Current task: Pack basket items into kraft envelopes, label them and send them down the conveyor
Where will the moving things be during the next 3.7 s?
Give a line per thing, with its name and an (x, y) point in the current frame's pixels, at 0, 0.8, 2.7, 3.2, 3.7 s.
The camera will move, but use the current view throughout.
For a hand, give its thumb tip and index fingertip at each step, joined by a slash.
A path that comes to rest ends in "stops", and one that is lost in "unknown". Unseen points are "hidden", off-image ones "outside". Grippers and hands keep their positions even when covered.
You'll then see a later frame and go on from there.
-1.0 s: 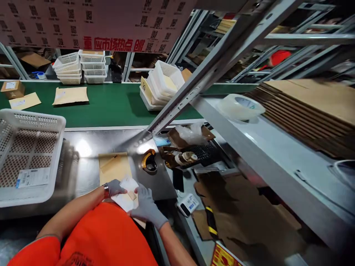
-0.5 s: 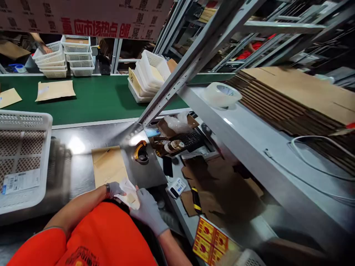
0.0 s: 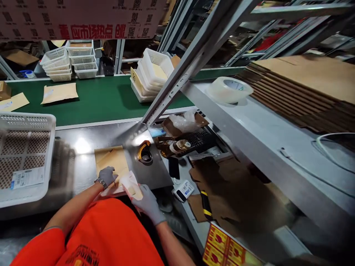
small white wrapped packet: (131, 187) (120, 177) hidden hidden hidden
left hand: (118, 177)/(116, 176) (113, 168)/(115, 171) (108, 174)/(108, 179) unknown
right hand: (133, 199)/(133, 188) (123, 187)/(123, 176) (115, 182)/(118, 185) (110, 189)/(114, 193) (118, 185)/(121, 171)

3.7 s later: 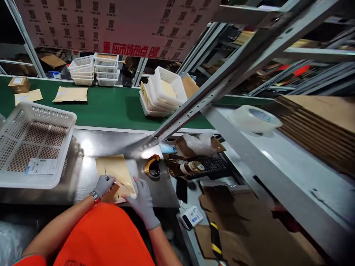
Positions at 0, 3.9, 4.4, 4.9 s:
kraft padded envelope: (116, 178) (105, 170) (108, 172) (107, 170)
left hand: (115, 178)/(113, 185) (109, 197)/(114, 182) (124, 195)/(116, 183) (117, 187)/(114, 183)

